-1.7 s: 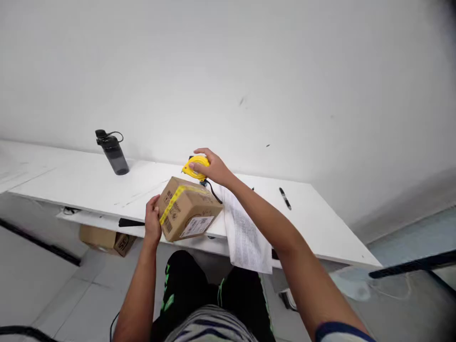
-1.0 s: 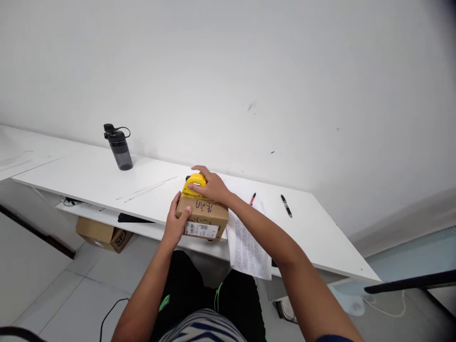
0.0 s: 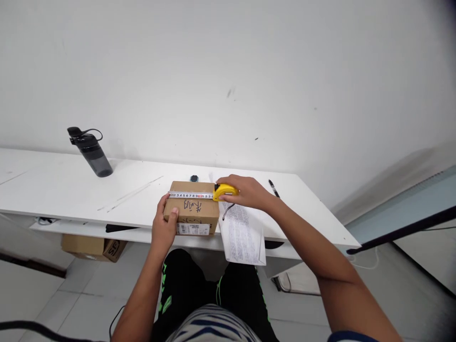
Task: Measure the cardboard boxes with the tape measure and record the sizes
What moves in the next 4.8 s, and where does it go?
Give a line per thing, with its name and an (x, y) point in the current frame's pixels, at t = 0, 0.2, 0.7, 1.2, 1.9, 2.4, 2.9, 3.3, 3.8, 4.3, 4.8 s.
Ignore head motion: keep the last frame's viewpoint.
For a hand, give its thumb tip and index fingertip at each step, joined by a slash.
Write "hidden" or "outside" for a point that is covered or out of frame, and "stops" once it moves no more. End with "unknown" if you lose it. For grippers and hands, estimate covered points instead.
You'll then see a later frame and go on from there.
small cardboard box with yellow tape and white label: (193, 208) (194, 211) (193, 196) (184, 194) stops
yellow tape measure: (225, 192) (198, 187) (167, 213) (298, 281) (252, 187) (235, 188) stops
red pen: (242, 186) (242, 186) (242, 186) (242, 186) (242, 186) (274, 184) (259, 190) stops
left hand: (174, 207)/(169, 194) (174, 207)/(169, 193) (177, 208)/(157, 196) unknown
right hand: (220, 197)/(216, 185) (193, 193)/(189, 178) (167, 226)/(160, 206) (305, 272)/(296, 270) (263, 186)/(257, 180) (265, 175)/(266, 179) (250, 184)/(251, 194) (249, 186)/(251, 195) (249, 185)/(251, 194) (250, 186)/(253, 194) (252, 185)/(255, 193)

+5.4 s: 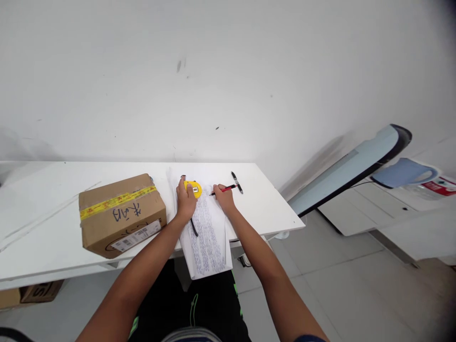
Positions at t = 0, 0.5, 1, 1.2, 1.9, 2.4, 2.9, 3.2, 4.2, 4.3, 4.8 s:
small cardboard box with yellow tape and white label: (122, 215) (122, 215) (122, 215) (122, 215) (122, 215) (134, 229) (135, 224) (132, 223) (135, 229) (135, 228) (130, 226)
yellow tape measure: (193, 189) (195, 191) (196, 190) (195, 193) (93, 239) (81, 225) (166, 196) (166, 192) (102, 190) (103, 193) (145, 216)
red pen: (224, 190) (225, 190) (225, 190) (213, 191) (195, 187) stops
left hand: (189, 182)/(183, 177) (192, 184)/(189, 179) (193, 183)/(186, 181) (193, 187)/(188, 182) (51, 306)/(14, 305) (92, 241)/(73, 222) (89, 239)/(93, 216) (83, 238)/(90, 214) (97, 219)/(87, 207) (96, 220)/(85, 208) (98, 219)/(99, 192)
right hand: (214, 186)/(217, 195) (215, 186)/(217, 195) (215, 185)/(214, 190) (213, 190)/(222, 176) (79, 275)/(88, 202) (86, 233)/(68, 228) (165, 203)/(158, 199) (165, 201)/(157, 191) (89, 194)/(92, 180) (90, 197)/(100, 185) (139, 223)/(146, 212)

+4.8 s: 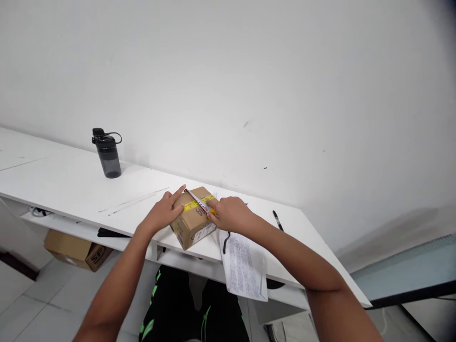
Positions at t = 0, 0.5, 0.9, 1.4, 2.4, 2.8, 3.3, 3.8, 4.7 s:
yellow tape measure: (212, 211) (214, 211) (217, 213) (218, 220) (215, 237) (214, 239) (214, 241) (216, 242) (219, 231)
left hand: (183, 203)/(185, 187) (184, 198)/(188, 191) (183, 195)/(188, 191) stops
right hand: (210, 214)/(212, 209) (210, 212)/(212, 207) (215, 214)/(216, 210) (215, 223)/(215, 212) (213, 239)/(217, 224) (212, 241)/(216, 229) (212, 242)/(215, 233) (212, 242)/(215, 231) (217, 233)/(221, 225)

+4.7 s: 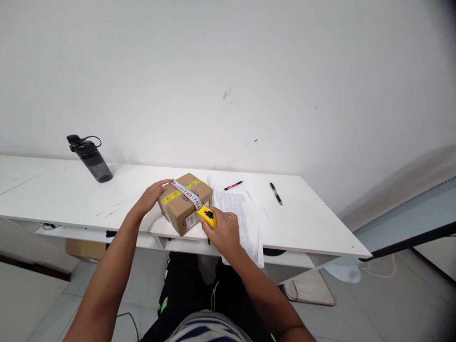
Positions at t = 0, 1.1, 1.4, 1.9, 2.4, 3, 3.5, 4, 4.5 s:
yellow tape measure: (207, 216) (201, 199) (190, 189) (182, 180) (175, 175) (176, 177) (177, 177) (195, 173) (196, 175)
left hand: (166, 185)/(172, 180) (166, 186)/(173, 181) (165, 186)/(172, 181) (164, 186)/(172, 181) (163, 187)/(160, 173) (163, 188)/(170, 183) stops
right hand: (205, 218)/(209, 209) (197, 197)/(199, 188) (186, 188)/(189, 183) (176, 181)/(180, 177) (168, 177)/(172, 172) (170, 178)/(171, 173) (174, 181)/(174, 171) (192, 164)/(196, 163) (191, 170)/(197, 164)

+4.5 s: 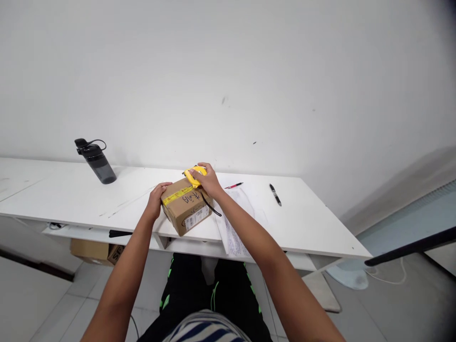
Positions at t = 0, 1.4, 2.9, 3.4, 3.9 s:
yellow tape measure: (196, 176) (207, 182) (205, 183) (218, 185) (174, 183)
left hand: (166, 187)/(172, 184) (162, 221)/(164, 212) (163, 202)/(161, 188) stops
right hand: (191, 170)/(197, 165) (207, 170)/(206, 170) (198, 191)/(199, 176) (210, 189)/(212, 172) (166, 186)/(165, 172)

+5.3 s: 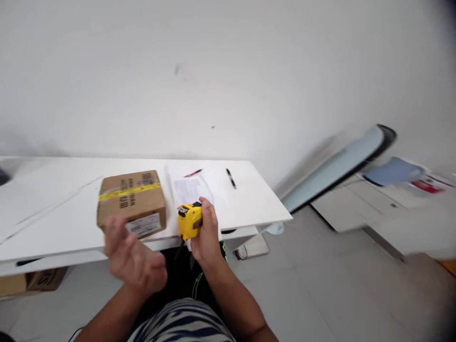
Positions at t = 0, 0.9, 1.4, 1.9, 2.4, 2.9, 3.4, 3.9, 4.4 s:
yellow tape measure: (190, 219) (187, 189) (195, 205) (197, 200) stops
red pen: (193, 173) (194, 172) (195, 172) (216, 166) (207, 183) (221, 184) (220, 181) stops
right hand: (207, 199)/(200, 198) (201, 170)/(196, 167) (208, 174)/(205, 174) (225, 177)/(223, 177) (213, 186)/(216, 189) (211, 180)/(213, 181) (211, 177)/(212, 185) stops

